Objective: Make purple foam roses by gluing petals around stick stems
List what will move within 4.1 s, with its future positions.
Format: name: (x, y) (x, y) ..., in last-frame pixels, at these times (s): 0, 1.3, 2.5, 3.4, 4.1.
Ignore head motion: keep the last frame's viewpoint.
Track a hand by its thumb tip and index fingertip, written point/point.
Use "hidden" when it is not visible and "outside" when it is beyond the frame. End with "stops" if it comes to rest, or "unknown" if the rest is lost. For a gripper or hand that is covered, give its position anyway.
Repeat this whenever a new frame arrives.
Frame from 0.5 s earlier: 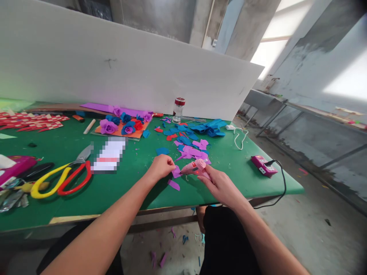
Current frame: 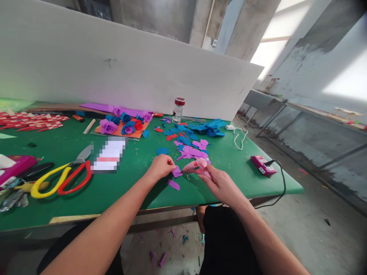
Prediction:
pink hot glue gun: (198, 167) (198, 167) (213, 163) (222, 164) (227, 165)
stick stem with purple bud: hidden hidden (175, 152) (157, 143) (163, 145)
purple foam petal: (177, 172) (176, 171) (177, 169) (170, 162) (171, 160)
left hand: (174, 168)/(174, 171) (174, 167)/(173, 170) (179, 165)/(175, 167) (170, 158)/(166, 160) (170, 158)/(168, 156)
right hand: (202, 175)/(200, 174) (201, 177)/(201, 172) (216, 168)/(214, 172) (220, 160)/(220, 160) (172, 160)/(172, 163)

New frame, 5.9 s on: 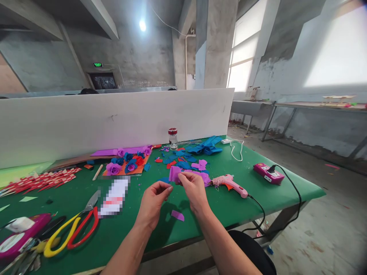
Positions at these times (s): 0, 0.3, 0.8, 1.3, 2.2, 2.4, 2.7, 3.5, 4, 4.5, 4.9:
stick stem with purple bud: (171, 176) (171, 177) (170, 177) (169, 177) (168, 178) (168, 178) (167, 178) (163, 178) stops
purple foam petal: (175, 174) (175, 174) (175, 174) (174, 174) (173, 174) (172, 174) (172, 174) (168, 176) stops
left hand: (175, 187)/(171, 190) (175, 188)/(171, 190) (175, 188)/(172, 191) (175, 188)/(172, 191) (175, 188)/(172, 191) (175, 188)/(172, 191) (175, 188)/(172, 189) (165, 183)/(167, 180) (164, 181)/(165, 178) (162, 180)/(164, 177) (167, 183)/(169, 180)
right hand: (180, 175)/(178, 183) (180, 175)/(178, 184) (180, 176)/(181, 185) (178, 175)/(180, 185) (176, 175)/(175, 179) (170, 183)/(171, 175) (170, 183)/(171, 173) (165, 186)/(169, 178) stops

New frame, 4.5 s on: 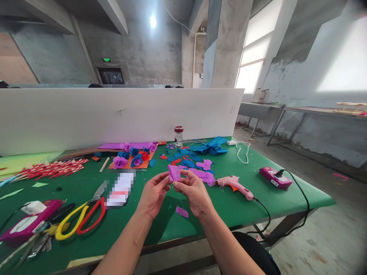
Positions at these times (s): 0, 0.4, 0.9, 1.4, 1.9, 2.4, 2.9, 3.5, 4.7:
purple foam petal: (175, 173) (176, 173) (174, 172) (172, 173) (170, 172) (169, 171) (167, 171) (172, 168) (167, 170)
left hand: (170, 175)/(171, 172) (175, 178)/(176, 176) (174, 178)/(173, 177) (174, 179)/(175, 177) (173, 178)/(172, 177) (173, 178)/(170, 178) (173, 177)/(169, 179) (171, 174)/(168, 176) (173, 179)/(170, 182)
right hand: (173, 182)/(177, 173) (174, 183)/(179, 173) (173, 183)/(177, 177) (171, 184)/(175, 177) (173, 184)/(174, 178) (172, 185)/(173, 179) (171, 186)/(173, 186) (174, 180)/(178, 181) (170, 186)/(171, 187)

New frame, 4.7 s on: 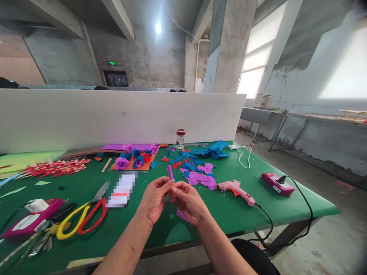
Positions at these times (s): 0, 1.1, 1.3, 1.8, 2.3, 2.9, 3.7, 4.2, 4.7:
stick stem with purple bud: (171, 175) (175, 178) (178, 177) (176, 179) (177, 177) (174, 179) (175, 177) (167, 170) (162, 175)
purple foam petal: (170, 172) (176, 174) (178, 174) (176, 175) (176, 174) (173, 177) (174, 175) (166, 168) hidden
left hand: (175, 181)/(172, 185) (181, 187)/(177, 181) (181, 190)/(179, 182) (180, 186)/(177, 190) (181, 187)/(179, 185) (181, 187)/(176, 189) (179, 186)/(178, 185) (172, 179)/(173, 179) (181, 184)/(180, 175)
right hand: (173, 188)/(173, 189) (172, 193)/(173, 194) (175, 193)/(176, 194) (175, 195)/(176, 195) (177, 192)/(179, 193) (176, 194)/(178, 195) (178, 195)/(179, 196) (188, 183)/(185, 186) (214, 169)/(213, 173)

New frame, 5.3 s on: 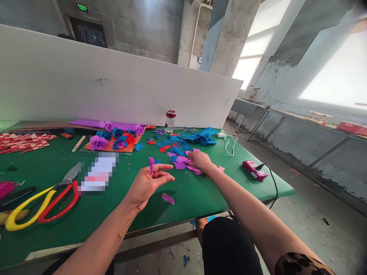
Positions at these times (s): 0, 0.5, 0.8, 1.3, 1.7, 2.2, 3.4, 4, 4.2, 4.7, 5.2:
pink hot glue gun: (220, 170) (220, 170) (220, 170) (220, 170) (220, 170) (220, 170) (220, 173) (223, 167) (213, 172) (193, 183) (188, 187)
stick stem with purple bud: (151, 166) (150, 164) (150, 163) (151, 163) (156, 164) (158, 166) (162, 166) (166, 168) stops
purple foam petal: hidden (179, 165) (179, 165) (179, 165) (169, 182) (170, 186) (173, 190) (171, 191) (170, 192) (166, 194) (166, 193)
left hand: (174, 176)/(173, 169) (170, 174)/(169, 169) (170, 174)/(169, 170) (168, 172)/(169, 171) (173, 176)/(170, 171) (175, 178)/(168, 179) (170, 179)/(166, 181) (166, 184)/(166, 184) stops
right hand: (188, 163)/(189, 161) (193, 151)/(192, 151) (195, 153)/(192, 153) (183, 159)/(181, 160) (177, 171)/(175, 173) (173, 181)/(174, 179) (226, 176)/(227, 181) (227, 173)/(229, 175) (217, 178)/(215, 180) (197, 189)/(195, 188) (195, 195)/(190, 187)

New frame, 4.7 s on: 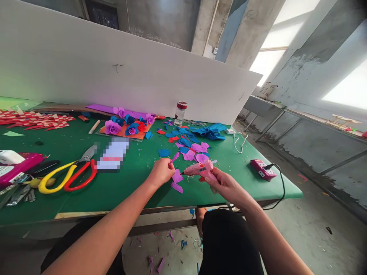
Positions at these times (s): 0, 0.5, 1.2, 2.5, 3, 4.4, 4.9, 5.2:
pink hot glue gun: (203, 170) (199, 172) (197, 173) (197, 172) (198, 172) (201, 169) (204, 169) (220, 165)
right hand: (205, 177)/(202, 177) (202, 183)/(197, 175) (202, 182)/(196, 178) (202, 182)/(194, 175) (202, 181)/(199, 179) (207, 178)/(199, 168) (208, 176)/(204, 174) (223, 170)/(219, 172)

